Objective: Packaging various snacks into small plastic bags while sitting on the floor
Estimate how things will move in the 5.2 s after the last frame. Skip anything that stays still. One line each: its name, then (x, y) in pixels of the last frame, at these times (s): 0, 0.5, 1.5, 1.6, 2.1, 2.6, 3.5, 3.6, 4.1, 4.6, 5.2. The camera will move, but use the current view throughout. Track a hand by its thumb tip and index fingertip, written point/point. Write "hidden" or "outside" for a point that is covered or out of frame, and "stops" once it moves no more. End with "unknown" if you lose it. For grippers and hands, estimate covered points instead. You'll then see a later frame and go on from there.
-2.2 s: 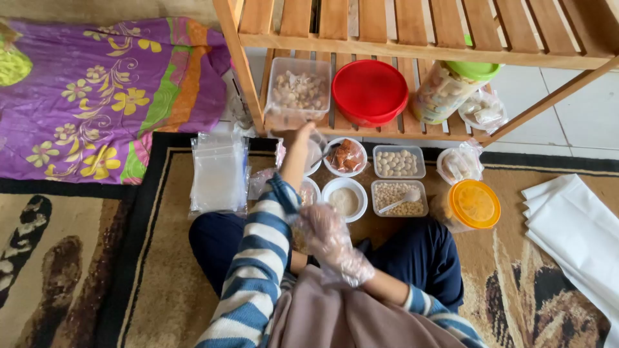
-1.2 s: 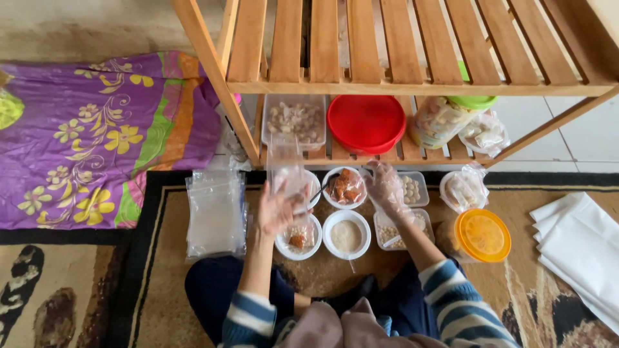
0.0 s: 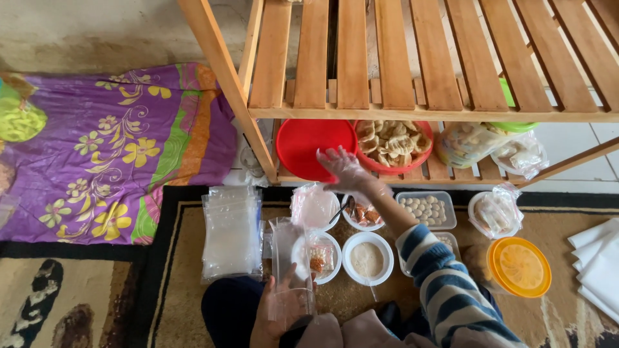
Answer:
clear zip bag: (290, 271) (293, 252) (314, 251) (314, 243) (304, 231) (260, 261) (266, 269) (270, 266) (296, 255) (296, 257) (311, 259)
large red lid: (315, 148) (314, 151) (314, 151) (314, 151) (314, 151) (314, 145) (391, 142) (391, 143) (390, 140) (389, 141) (388, 136)
green jar lid: (513, 124) (513, 124) (513, 124) (513, 124) (513, 124) (513, 124) (513, 124) (513, 124) (513, 124) (513, 124) (504, 95)
round pale cracker: hidden (410, 146) (357, 275) (354, 275) (290, 217) (248, 250) (254, 259) (258, 256) (286, 243) (284, 244) (301, 246)
left hand: (272, 278)/(297, 266) (282, 265)/(305, 257) (313, 285)/(316, 239) (315, 281)/(320, 233) (283, 241)/(312, 220) (241, 289)/(270, 255) (251, 293)/(278, 262) (255, 289)/(282, 261) (278, 276)/(307, 252) (277, 278)/(307, 254) (293, 276)/(322, 255)
right hand: (320, 189)/(317, 153) (406, 144)/(402, 139) (378, 279)/(381, 267) (372, 284)/(376, 277) (389, 250)/(387, 243) (325, 187)/(315, 171) (376, 176)/(384, 148) (372, 175)/(381, 145) (373, 173)/(376, 140) (360, 177)/(363, 147) (480, 117)/(481, 108)

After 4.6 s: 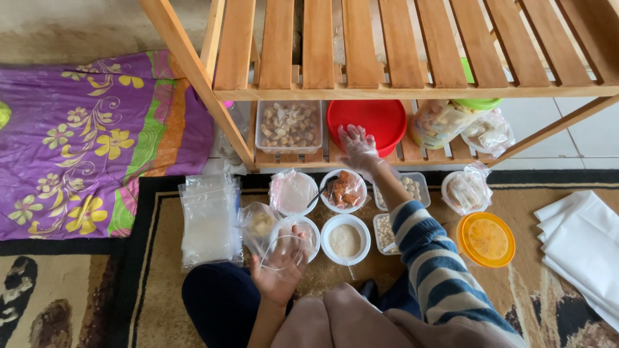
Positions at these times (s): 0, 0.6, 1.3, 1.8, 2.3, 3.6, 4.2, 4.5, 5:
clear zip bag: (271, 234) (286, 235) (292, 231) (289, 233) (291, 230) (323, 255) (352, 345) outside (368, 324)
green jar lid: (477, 101) (473, 73) (363, 128) stops
round pale cracker: (259, 222) (276, 223) (281, 220) (280, 221) (282, 218) (294, 225) (296, 303) (304, 319) (316, 287)
long pale snack stick: hidden hidden hidden hidden hidden (319, 263) outside (322, 341) (326, 315)
left hand: (253, 255)/(282, 231) (268, 252)/(297, 232) (272, 250)/(301, 228) (270, 251)/(299, 229) (274, 246)/(300, 227) (333, 283)/(336, 246) (279, 317)/(290, 255) outside/(301, 268) (302, 280)/(313, 247)
right hand: (337, 157)/(339, 128) (450, 95)/(451, 86) (370, 158)/(359, 146) (448, 98)/(449, 101) (497, 101)/(495, 94) (334, 281)/(324, 257) outside/(335, 323) outside/(333, 326) (347, 342)/(345, 319)

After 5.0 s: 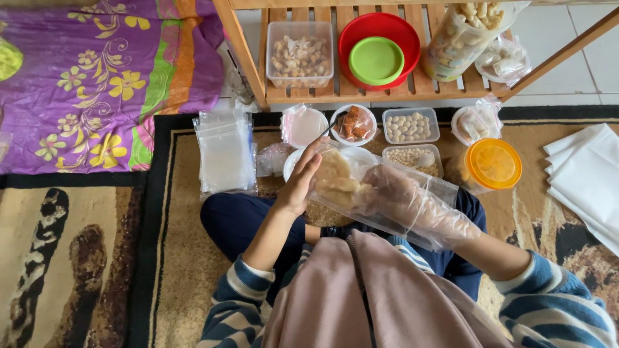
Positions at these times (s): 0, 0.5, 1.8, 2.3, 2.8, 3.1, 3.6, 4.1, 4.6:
clear zip bag: (379, 193) (389, 175) (388, 184) (372, 168) (281, 175) (292, 185) (316, 180) (311, 175) (314, 173)
green jar lid: (376, 60) (376, 60) (376, 60) (376, 60) (376, 60) (376, 47) (481, 2) outside outside
round pale cracker: (332, 168) (339, 156) (342, 169) (338, 164) (268, 181) (277, 187) (295, 180) stops
long pale snack stick: (341, 186) (349, 178) (338, 178) (338, 172) (260, 189) (271, 191) (289, 183) (285, 182) (288, 177)
left hand: (319, 156)/(328, 136) (331, 152)/(332, 122) (331, 154)/(335, 146) (328, 148)/(338, 156) (246, 181)/(265, 178) (258, 180)/(273, 177) (276, 172)/(296, 170) (272, 170)/(293, 168) (275, 166)/(297, 164)
right hand: (361, 206)/(358, 190) (369, 190)/(367, 174) (374, 196)/(364, 195) (395, 154)/(375, 147) (365, 80)/(363, 59) (375, 67)/(370, 57) (474, 25)/(462, 17) (467, 13)/(470, 15) (474, 2)/outside

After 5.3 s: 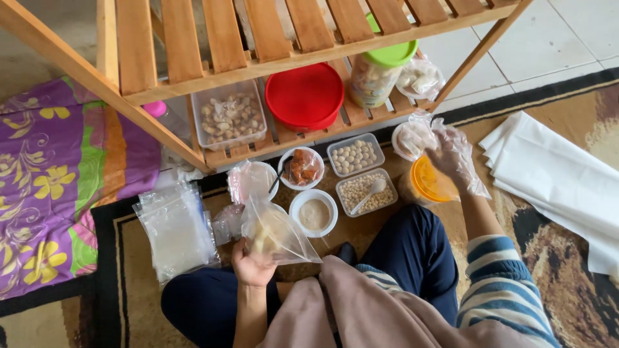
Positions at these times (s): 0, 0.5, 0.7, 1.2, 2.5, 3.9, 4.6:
clear zip bag: (276, 232) (278, 243) (280, 246) (274, 246) (253, 249) (278, 240) (310, 227)
orange jar lid: (432, 179) (442, 180) (441, 180) (440, 177) (312, 104) (309, 110) (309, 110)
round pale cracker: (265, 235) (271, 244) (272, 246) (269, 247) (252, 256) (272, 243) (278, 238)
long pale snack stick: (258, 242) (263, 252) (263, 254) (260, 254) (245, 263) (263, 249) hidden
small golden fried snack: hidden hidden hidden hidden hidden (444, 175) (375, 215)
left hand: (243, 241)/(247, 247) (251, 247)/(262, 241) (248, 250)/(261, 244) (246, 252)/(261, 244) (233, 258)/(248, 244) (247, 248)/(260, 237) (258, 239)/(267, 224)
right hand: (425, 149)/(434, 129) (430, 210)/(420, 164) (438, 208)/(420, 169) (449, 178)/(459, 182) (318, 120)/(310, 109) (441, 182)/(437, 171) (354, 229)/(349, 212)

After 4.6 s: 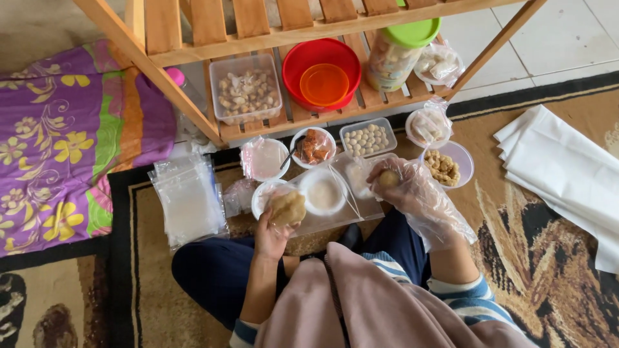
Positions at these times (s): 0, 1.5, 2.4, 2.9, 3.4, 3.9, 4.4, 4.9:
clear zip bag: (319, 198) (327, 215) (356, 205) (359, 211) (359, 205) (356, 210) (365, 207) (368, 208)
round pale cracker: (287, 207) (293, 212) (318, 193) (317, 194) (312, 197) (310, 198) (322, 199) (326, 196)
small golden fried snack: (388, 179) hidden (330, 216) (316, 218) (318, 217) hidden hidden hidden
left hand: (268, 206)/(277, 193) (280, 199)/(292, 198) (308, 189)/(308, 169) (315, 196)/(312, 169) (311, 203)/(302, 166) (300, 213)/(288, 172) (317, 213)/(305, 169) (319, 203)/(320, 184)
right hand: (366, 191)/(362, 176) (358, 199)/(354, 193) (328, 227)/(321, 212) (331, 225)/(316, 224) (319, 211)/(312, 206) (321, 225)/(305, 213) (338, 223)/(310, 214) (338, 224)/(313, 217)

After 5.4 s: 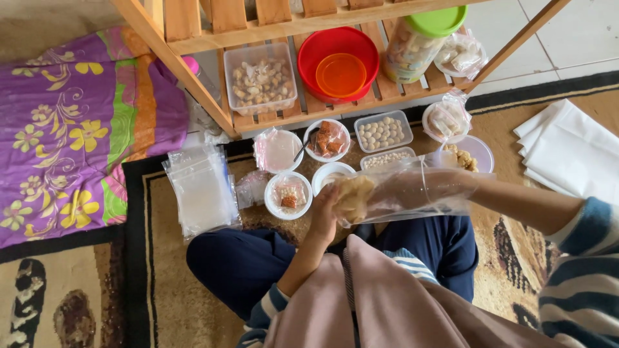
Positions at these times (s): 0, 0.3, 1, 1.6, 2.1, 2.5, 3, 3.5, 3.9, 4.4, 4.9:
clear zip bag: (399, 189) (407, 179) (351, 151) (334, 159) (335, 162) (328, 164) (317, 168) (315, 167) (321, 165) (347, 175) (340, 183)
round pale cracker: (354, 193) (361, 183) (326, 165) (307, 179) (310, 181) (305, 184) (301, 189) (299, 187) (305, 187) (320, 187) (306, 196)
long pale snack stick: hidden hidden (329, 169) (310, 181) (311, 184) (306, 186) (298, 186) (296, 185) (303, 184) (322, 188) (311, 197)
small golden fried snack: (355, 211) (366, 202) (335, 177) (318, 190) (320, 192) (315, 194) (308, 199) (307, 197) (312, 197) (329, 199) (316, 209)
small golden fried snack: hidden hidden hidden hidden hidden hidden hidden hidden hidden (462, 140) (402, 156)
left hand: (337, 185)/(341, 185) (368, 186)/(365, 170) (321, 165)/(332, 165) (300, 188)/(310, 183) (301, 188)/(312, 183) (296, 193)/(306, 187) (290, 195)/(299, 189) (288, 195)/(297, 189) (293, 193)/(303, 189) (315, 191)/(322, 179) (304, 205)/(301, 177)
right hand: (370, 195)/(351, 191) (383, 181)/(368, 178) (458, 146)/(456, 143) (451, 159)/(456, 151) (436, 161)/(449, 148) (441, 159)/(452, 146) (466, 145)/(461, 146) (460, 156)/(463, 155) (440, 157)/(451, 149) (453, 147)/(456, 131) (410, 154)/(407, 149)

